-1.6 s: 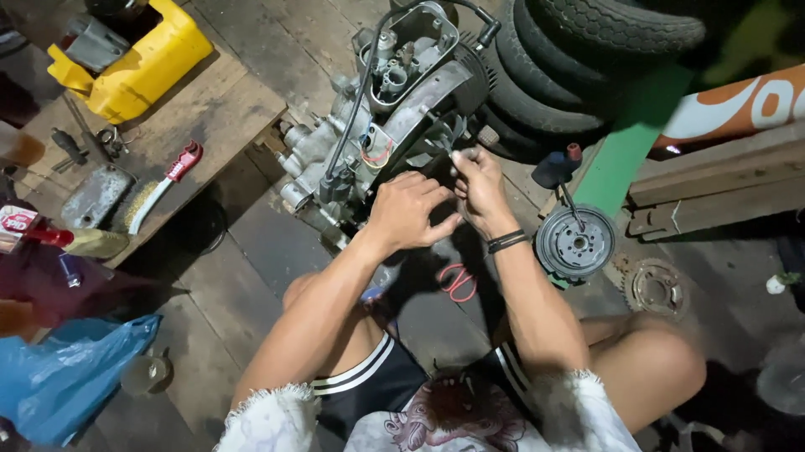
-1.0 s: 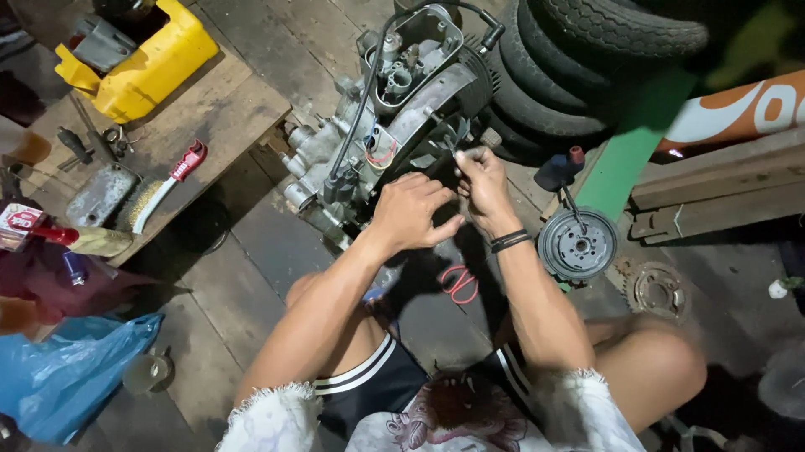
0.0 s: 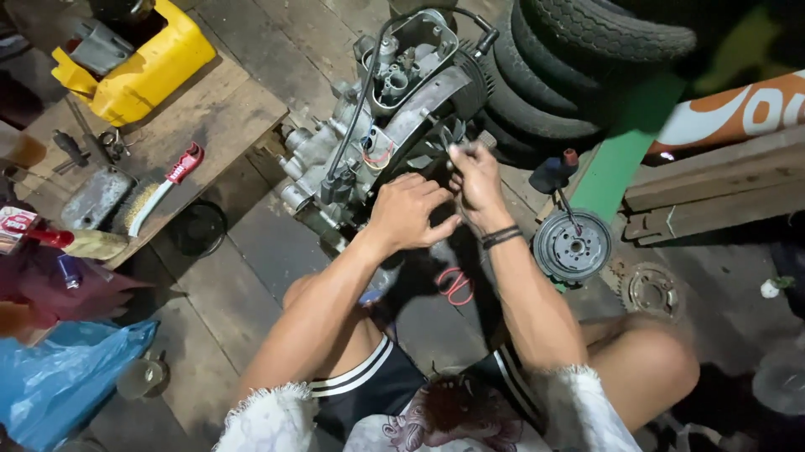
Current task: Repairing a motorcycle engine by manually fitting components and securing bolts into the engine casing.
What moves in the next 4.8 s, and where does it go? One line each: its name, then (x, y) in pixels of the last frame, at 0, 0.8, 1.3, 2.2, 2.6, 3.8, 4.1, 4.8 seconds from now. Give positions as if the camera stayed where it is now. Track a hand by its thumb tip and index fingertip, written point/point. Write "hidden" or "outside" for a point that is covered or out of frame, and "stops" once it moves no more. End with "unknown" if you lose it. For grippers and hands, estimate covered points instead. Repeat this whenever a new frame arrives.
small metal wrench: (449, 147) (451, 154) (453, 158) (453, 153) (453, 148) (450, 135) (469, 155) (447, 142)
right hand: (453, 147)/(457, 151) (455, 156)/(456, 161) (456, 167)/(461, 162) (453, 163)/(465, 173) (457, 160)/(468, 172) (458, 151)/(470, 148) (496, 163)/(493, 164) (468, 148)/(468, 152)

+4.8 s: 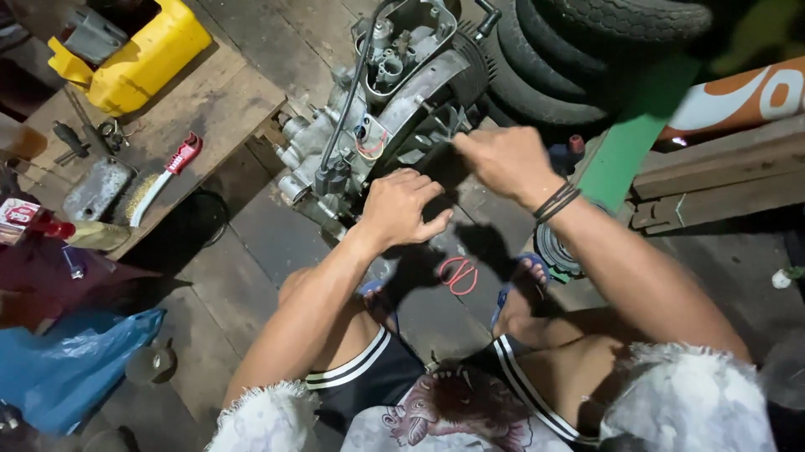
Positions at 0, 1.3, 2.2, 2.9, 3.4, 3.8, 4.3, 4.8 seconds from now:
small metal wrench: (449, 139) (454, 140) (444, 141) (452, 149) (419, 177) stops
left hand: (449, 211)/(438, 194) (453, 209)/(439, 194) (448, 213)/(434, 198) (433, 227)/(422, 212) (418, 248)/(417, 220) (417, 241)/(414, 216) stops
right hand: (470, 146)/(470, 150) (473, 146)/(483, 143) (465, 146)/(474, 144) (472, 149)/(479, 147) (434, 179)/(448, 178) (437, 173)/(448, 169) (439, 171)/(445, 166) (437, 176)/(447, 173)

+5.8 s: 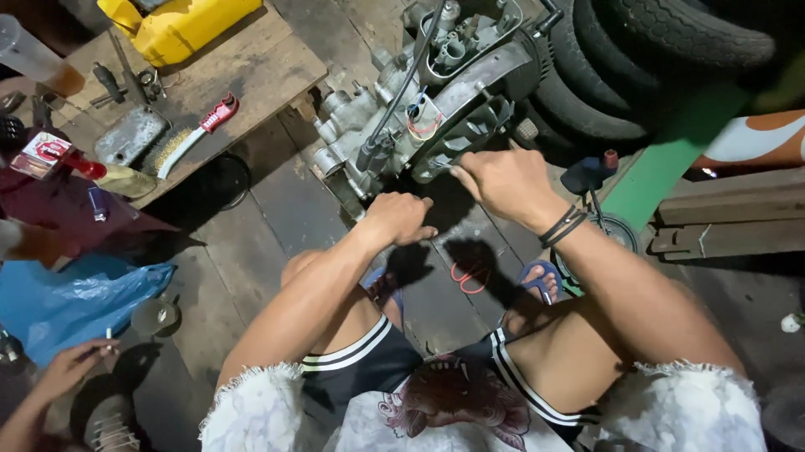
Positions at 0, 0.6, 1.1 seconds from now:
small metal wrench: (447, 164) (464, 162) (454, 161)
right hand: (460, 171)/(477, 176) (485, 172)/(498, 166) (470, 162)/(483, 159)

